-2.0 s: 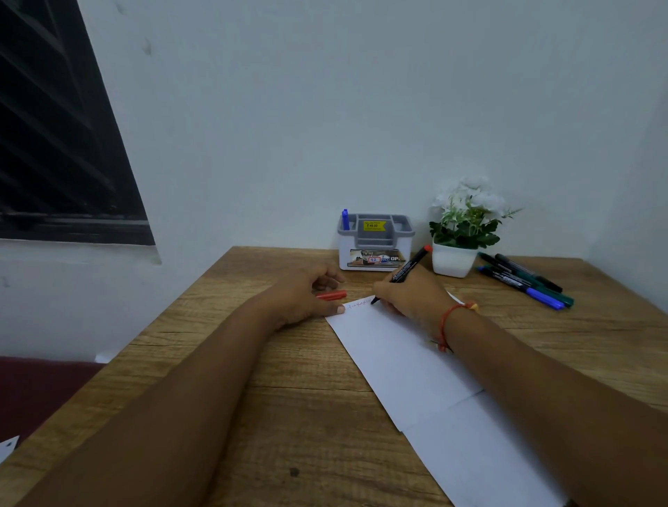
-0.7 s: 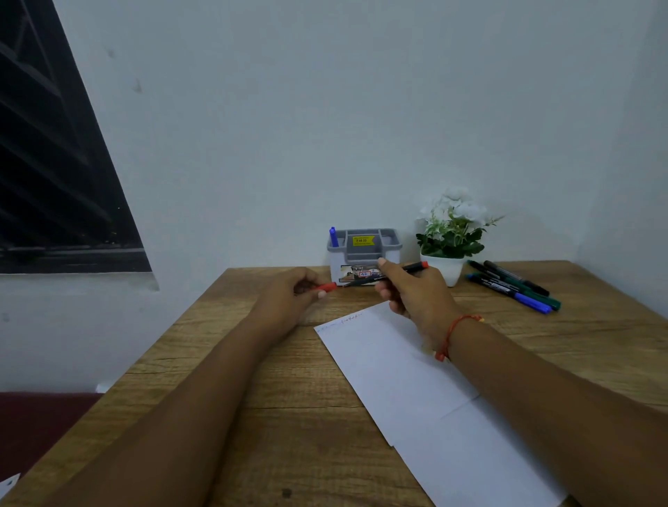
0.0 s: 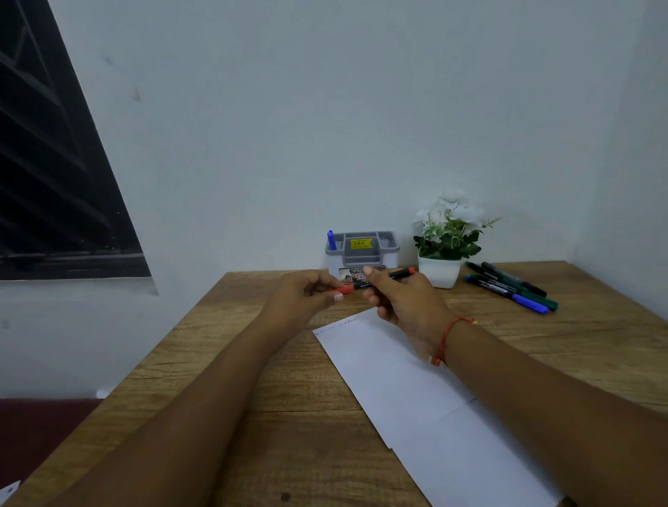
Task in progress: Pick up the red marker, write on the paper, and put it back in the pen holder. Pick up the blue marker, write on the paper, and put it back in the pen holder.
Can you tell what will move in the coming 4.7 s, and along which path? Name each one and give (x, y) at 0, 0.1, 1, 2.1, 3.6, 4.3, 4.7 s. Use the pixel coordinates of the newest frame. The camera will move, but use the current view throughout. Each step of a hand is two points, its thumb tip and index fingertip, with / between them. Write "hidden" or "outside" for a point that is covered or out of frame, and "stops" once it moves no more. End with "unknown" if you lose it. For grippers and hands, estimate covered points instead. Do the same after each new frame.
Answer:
red marker: (380, 279) (380, 280) (369, 272) (382, 238) stops
red marker cap: (343, 290) (343, 289) (351, 248) (381, 232) stops
blue marker: (508, 295) (508, 295) (508, 295) (508, 295) (445, 283) (417, 285) (419, 283)
blue marker cap: (530, 304) (530, 304) (530, 304) (530, 304) (425, 298) (376, 296) (373, 291)
left hand: (341, 298)/(343, 286) (340, 296)/(343, 286) (328, 275)/(308, 253) (338, 291)/(320, 258) (359, 289)/(354, 280) (377, 308)/(374, 291) (370, 302)/(369, 287)
right hand: (363, 267)/(361, 281) (362, 268)/(360, 281) (371, 279)/(364, 273) (387, 235)/(390, 224) (445, 275)/(444, 282) (386, 275)/(381, 284) (395, 273)/(377, 273)

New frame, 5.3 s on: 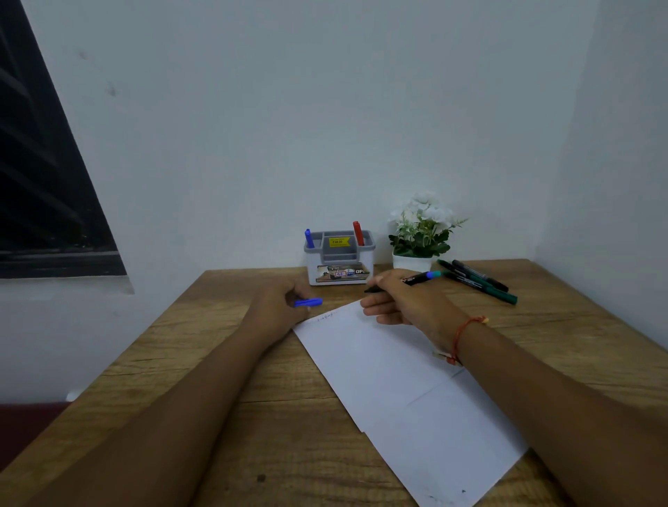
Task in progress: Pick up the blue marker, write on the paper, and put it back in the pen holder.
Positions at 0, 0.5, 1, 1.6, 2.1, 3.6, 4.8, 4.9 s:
blue marker: (404, 282) (390, 264) (376, 284) (369, 285) (371, 284) (374, 282) stops
left hand: (308, 309)/(310, 300) (321, 312)/(316, 300) (327, 319)/(330, 308) stops
right hand: (375, 277)/(364, 286) (361, 273)/(357, 282) (354, 301)/(352, 302) (349, 301)/(354, 304) (348, 301)/(355, 303) (348, 299)/(357, 300) (359, 299)/(359, 305) (358, 298)/(359, 304)

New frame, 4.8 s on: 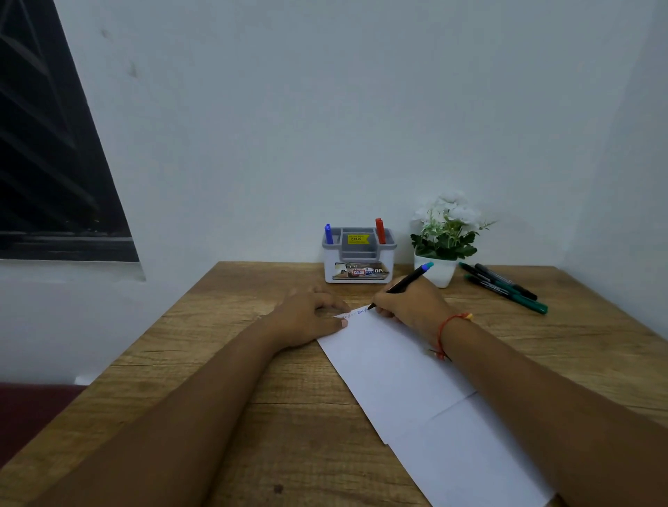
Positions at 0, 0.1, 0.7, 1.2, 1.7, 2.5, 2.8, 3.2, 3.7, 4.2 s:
blue marker: (402, 285) (401, 286) (402, 284) (404, 284) (404, 285) (409, 279) (406, 275) (396, 275) (382, 278) (383, 280)
blue marker cap: hidden hidden hidden hidden hidden hidden (327, 303) (327, 294) (334, 287) (349, 289)
left hand: (346, 320)/(349, 308) (346, 320)/(349, 308) (347, 321)/(351, 309) (348, 321)/(352, 309) (347, 320)/(351, 308) (350, 321)/(350, 305) (324, 304)/(320, 293) (319, 294)/(325, 286) (328, 289)/(335, 277) (346, 297)/(350, 281)
right hand: (379, 300)/(378, 307) (378, 299)/(378, 305) (379, 297)/(379, 303) (380, 297)/(380, 302) (382, 295)/(380, 300) (386, 289)/(388, 293) (377, 276)/(381, 280) (381, 264)/(379, 275) (379, 261)/(378, 274) (373, 265)/(371, 279)

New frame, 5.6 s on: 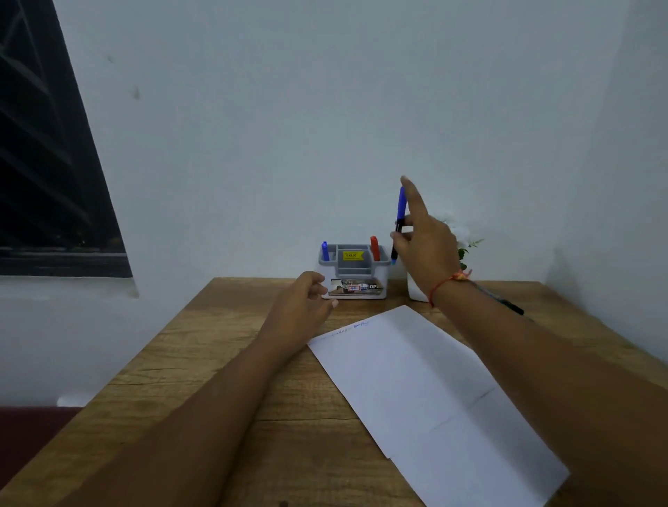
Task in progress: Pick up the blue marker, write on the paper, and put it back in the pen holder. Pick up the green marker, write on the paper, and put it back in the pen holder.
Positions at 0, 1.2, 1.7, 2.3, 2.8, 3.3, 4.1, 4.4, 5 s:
blue marker: (400, 222) (385, 252) stops
blue marker cap: (402, 203) (385, 248) stops
green marker: hidden hidden (479, 299) (482, 300) (422, 292) (416, 297) (409, 296) (431, 294) (432, 289)
green marker cap: hidden hidden hidden (490, 312) (392, 299) (377, 304) (363, 305) (319, 313) (328, 323)
left hand: (336, 298)/(323, 275) (347, 312)/(333, 277) (351, 316)/(339, 287) (353, 316)/(342, 289) (364, 303)/(363, 294) (368, 311)/(368, 300) (355, 308)/(358, 295) (317, 317)/(318, 305) (328, 319)/(321, 305)
right hand: (395, 233)/(406, 178) (441, 230)/(445, 228) (487, 305)/(499, 306) (470, 292)/(477, 305) (418, 290)/(416, 292) (389, 285)/(386, 290) (395, 273)/(373, 283) (408, 269)/(391, 297) (397, 291)/(392, 298)

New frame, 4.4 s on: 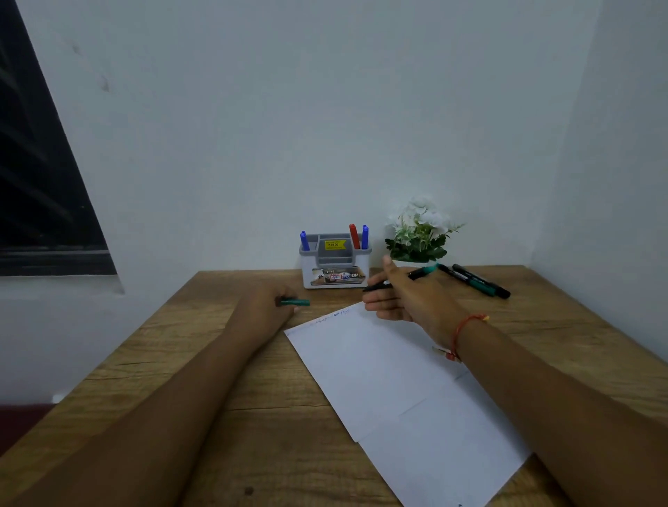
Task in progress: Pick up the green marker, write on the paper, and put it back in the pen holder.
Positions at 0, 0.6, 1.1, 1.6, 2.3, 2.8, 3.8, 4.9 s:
green marker: (401, 279) (405, 274) (388, 281) (384, 285) (383, 286) (384, 284) (387, 286) (388, 281)
green marker cap: (295, 302) (305, 312) stops
left hand: (296, 306)/(298, 294) (307, 308)/(300, 294) (330, 327)/(329, 314) (329, 326)/(313, 289) stops
right hand: (383, 255)/(368, 284) (374, 277)/(371, 284) (364, 291)/(362, 293) (364, 302)/(364, 308) (361, 300)/(361, 308) (362, 301)/(364, 310) (367, 301)/(369, 303) (367, 299)/(372, 306)

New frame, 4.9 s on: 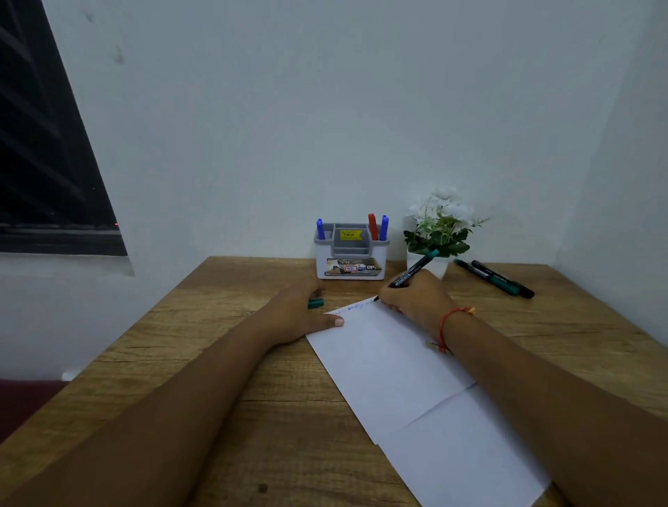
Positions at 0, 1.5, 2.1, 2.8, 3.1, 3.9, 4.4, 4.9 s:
green marker: (407, 275) (411, 274) (412, 274) (421, 269) (420, 264) (395, 265) (382, 271) (378, 275)
green marker cap: (315, 304) (315, 304) (316, 304) (315, 303) (306, 296) (321, 278) (327, 280) (346, 282)
left hand: (345, 319)/(326, 284) (345, 318)/(327, 286) (344, 318)/(327, 287) (344, 318)/(327, 286) (326, 303)/(318, 286) (326, 281)/(330, 273) (333, 285)/(337, 274) (346, 289)/(345, 278)
right hand: (384, 293)/(388, 300) (391, 291)/(393, 299) (393, 292)/(393, 300) (398, 283)/(393, 288) (397, 265)/(385, 270) (399, 252)/(390, 262) (388, 255)/(379, 264) (376, 255)/(372, 273)

